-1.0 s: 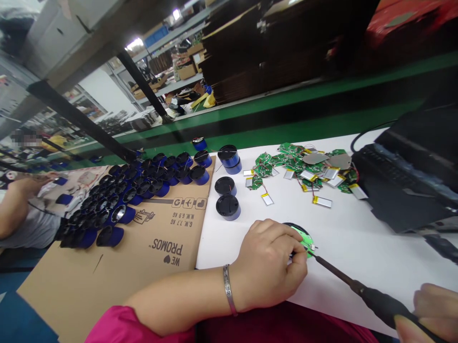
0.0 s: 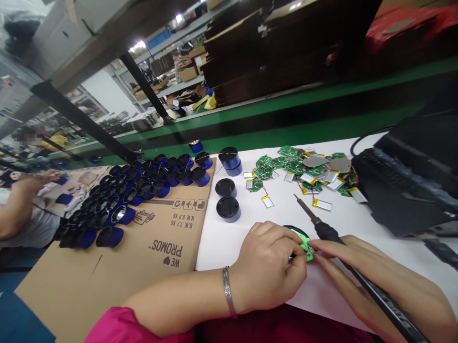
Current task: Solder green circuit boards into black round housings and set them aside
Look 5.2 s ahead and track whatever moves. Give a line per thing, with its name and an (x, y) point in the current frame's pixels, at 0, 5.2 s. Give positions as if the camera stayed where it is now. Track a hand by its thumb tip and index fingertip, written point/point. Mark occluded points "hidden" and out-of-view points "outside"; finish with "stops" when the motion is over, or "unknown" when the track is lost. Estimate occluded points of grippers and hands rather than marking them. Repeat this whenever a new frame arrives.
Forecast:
black round housing: (298, 238) (259, 135)
green circuit board: (304, 246) (263, 130)
left hand: (302, 251)/(306, 258) (265, 132)/(259, 126)

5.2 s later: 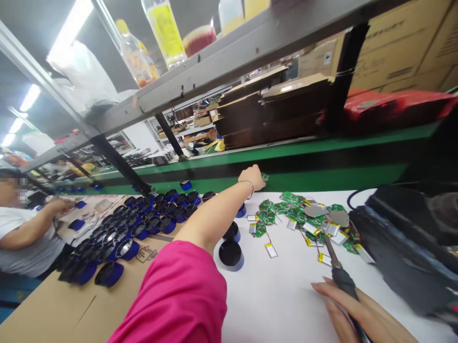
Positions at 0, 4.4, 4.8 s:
black round housing: (260, 181) (227, 193) (227, 193)
black round housing: (230, 254) (230, 254) (292, 295)
green circuit board: hidden (310, 253) (302, 263)
left hand: (266, 179)/(260, 173) (326, 266)/(303, 263) (304, 321)/(297, 309)

